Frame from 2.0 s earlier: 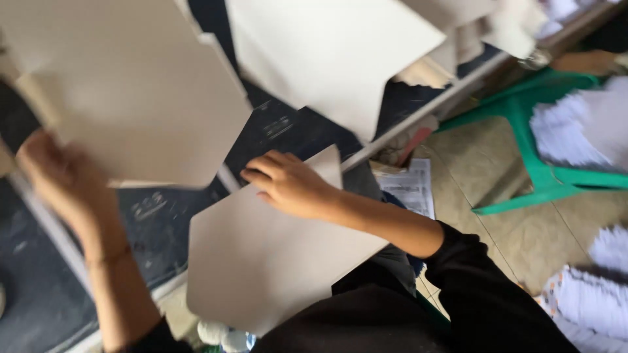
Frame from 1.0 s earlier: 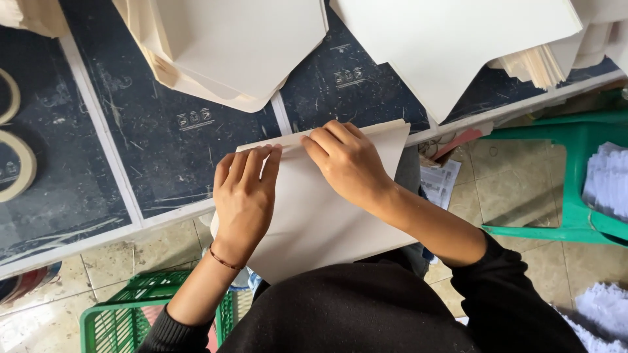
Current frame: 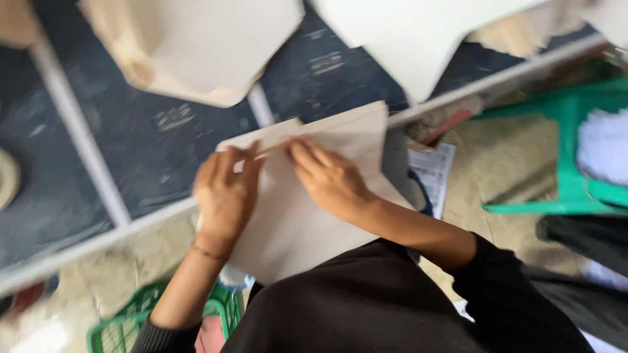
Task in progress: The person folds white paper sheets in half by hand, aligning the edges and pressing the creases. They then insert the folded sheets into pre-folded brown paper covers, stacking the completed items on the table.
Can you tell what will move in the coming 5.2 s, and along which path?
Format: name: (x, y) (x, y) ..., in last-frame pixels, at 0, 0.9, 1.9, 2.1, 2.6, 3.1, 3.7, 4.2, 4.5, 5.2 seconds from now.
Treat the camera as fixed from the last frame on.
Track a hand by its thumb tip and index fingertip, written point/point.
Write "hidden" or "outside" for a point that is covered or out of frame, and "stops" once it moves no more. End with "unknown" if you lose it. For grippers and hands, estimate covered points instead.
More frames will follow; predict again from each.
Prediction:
white die-cut envelope sheet: (299, 201) hidden (193, 64) (193, 64) (193, 64) hidden hidden hidden hidden hidden
white die-cut envelope sheet: hidden (291, 199) (286, 197) (284, 198) (286, 199) (243, 138) (178, 46) stops
white die-cut envelope sheet: hidden hidden hidden hidden hidden (288, 196) (295, 210) (292, 212) (285, 204) (305, 159)
right hand: (294, 164)/(291, 155) (287, 138)/(275, 117) (289, 135)/(292, 140) (284, 144)/(291, 153) (302, 174)/(280, 171) (285, 139)/(272, 124) (282, 144)/(275, 139) (273, 146)/(284, 155) (275, 164)/(274, 159) (316, 193)/(295, 194)

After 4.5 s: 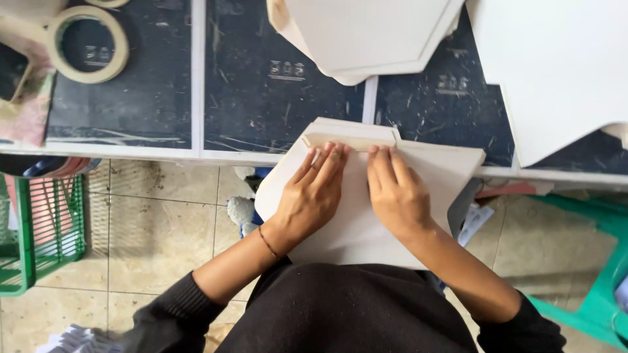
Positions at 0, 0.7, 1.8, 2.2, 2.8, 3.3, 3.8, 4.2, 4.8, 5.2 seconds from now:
white die-cut envelope sheet: (358, 201) (413, 173) (364, 18) (364, 18) (364, 18) hidden hidden hidden hidden hidden
white die-cut envelope sheet: hidden hidden (368, 205) (368, 206) (368, 201) (420, 28) outside stops
white die-cut envelope sheet: hidden hidden hidden hidden hidden (365, 197) (372, 205) (365, 210) (359, 212) (438, 54)
left hand: (340, 171)/(347, 153) (350, 118)/(352, 124) (337, 135)/(338, 130) (336, 136)/(338, 142) (347, 142)/(347, 139) outside (342, 126)/(345, 129) (334, 131)/(333, 140) (344, 145)/(343, 136) (299, 37)/(313, 27)
right hand: (372, 160)/(372, 154) (415, 212)/(396, 203) (384, 142)/(377, 132) (383, 141)/(383, 148) (391, 181)/(380, 159) (418, 138)/(411, 121) (393, 141)/(389, 131) (387, 142)/(383, 146) (393, 173)/(380, 148) (579, 173)/(615, 150)

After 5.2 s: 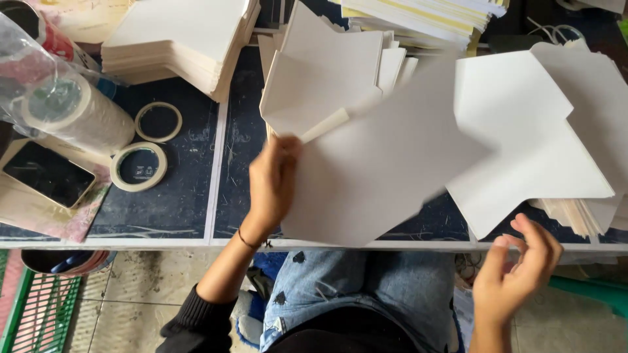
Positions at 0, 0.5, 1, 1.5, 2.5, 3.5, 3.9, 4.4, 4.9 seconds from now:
stack of white die-cut envelope sheets: (334, 83) (336, 105) (338, 101) (308, 81) (325, 153) (342, 162) (344, 147) (350, 146) (357, 156)
white die-cut envelope sheet: (378, 162) (346, 97) (342, 97) hidden hidden hidden hidden hidden hidden
left hand: (288, 156)/(297, 150) (294, 98)/(257, 88) (307, 100)/(276, 94) (268, 102)/(246, 47) (216, 163)/(207, 58) (271, 185)/(249, 69) (279, 173)/(254, 54) (279, 160)/(253, 55) (291, 169)/(281, 100)
right hand: (499, 236)/(513, 216) (403, 158)/(409, 147) (369, 145)/(391, 131) (391, 163)/(427, 124) (387, 190)/(406, 153) (377, 194)/(402, 160) (392, 201)/(412, 180) (396, 194)/(421, 144) (371, 193)/(380, 170)

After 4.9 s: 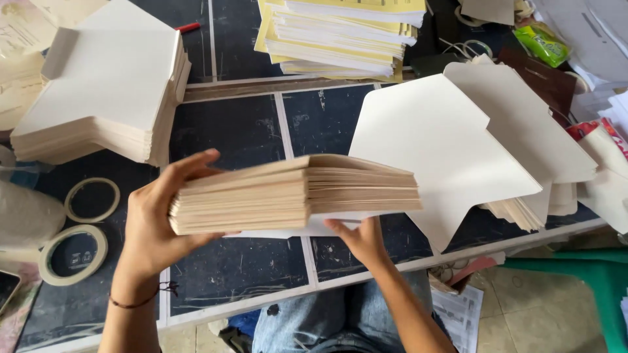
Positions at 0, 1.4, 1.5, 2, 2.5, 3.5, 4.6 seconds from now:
stack of white die-cut envelope sheets: (299, 196) (316, 248) (321, 248) (321, 241) (322, 242) (328, 248) (303, 270)
left hand: (229, 228)/(208, 160) (261, 288)/(248, 222) (257, 270)/(250, 224) (270, 270)/(259, 224) (253, 289)/(228, 199) (248, 269)/(252, 236) (235, 228)/(217, 209)
right hand: (327, 225)/(333, 199) (391, 254)/(411, 189) (402, 257)/(456, 188) (347, 324)/(372, 189) (347, 292)/(370, 184) (351, 289)/(358, 186) (373, 241)/(373, 219)

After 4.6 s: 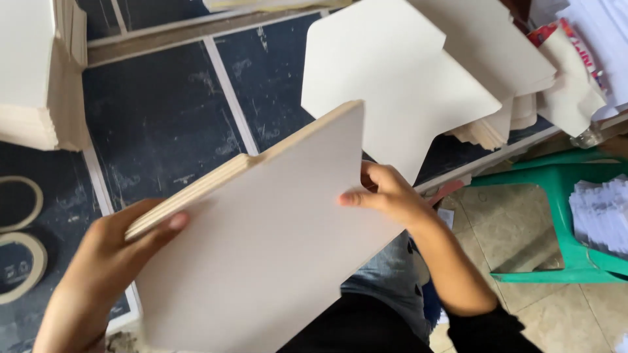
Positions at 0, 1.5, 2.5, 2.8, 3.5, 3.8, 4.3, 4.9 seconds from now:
stack of white die-cut envelope sheets: (270, 245) (296, 220) (283, 230) (284, 234) (281, 229) (289, 228) (277, 226) (278, 228)
left hand: (180, 218)/(157, 198) (281, 243)/(280, 219) (291, 244)/(274, 222) (294, 240)/(276, 220) (285, 253)/(269, 215) (293, 252)/(312, 225) (296, 258)/(293, 223) (270, 260)/(254, 232)
right hand: (338, 200)/(337, 175) (527, 100)/(561, 80) (355, 205)/(352, 200) (316, 212)/(308, 179) (295, 229)/(284, 204) (349, 205)/(358, 187) (353, 203)/(359, 189) (272, 247)/(264, 207)

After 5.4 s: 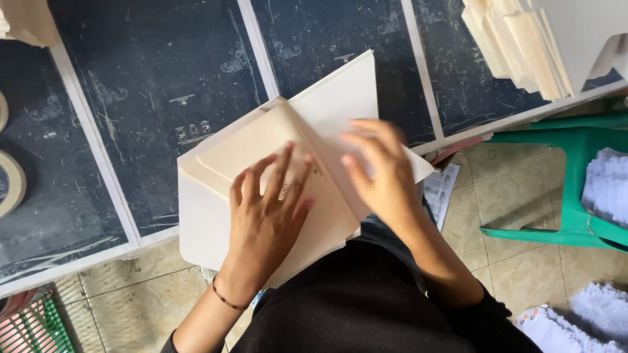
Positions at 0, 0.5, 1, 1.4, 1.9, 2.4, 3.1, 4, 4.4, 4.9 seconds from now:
stack of white die-cut envelope sheets: (294, 172) (279, 185) (282, 191) (283, 185) (286, 182) (274, 186) (279, 187) (287, 194) (284, 201) (303, 200)
small bunch of creased envelope sheets: hidden hidden hidden hidden hidden hidden hidden (263, 218) (333, 159) (236, 8)
left hand: (310, 198)/(312, 158) (286, 210)/(299, 178) (287, 204)/(302, 178) (229, 207)/(182, 165) (299, 206)/(320, 165) (281, 214)/(295, 174) (283, 212)/(288, 169) (209, 229)/(233, 250) (321, 233)/(329, 163) (315, 238)/(298, 197)
right hand: (342, 159)/(336, 138) (367, 150)/(387, 134) (324, 157)/(318, 127) (270, 192)/(266, 149) (365, 151)/(380, 129) (373, 150)/(383, 130) (331, 159)/(311, 120) (405, 197)/(351, 162) (370, 201)/(373, 193) outside

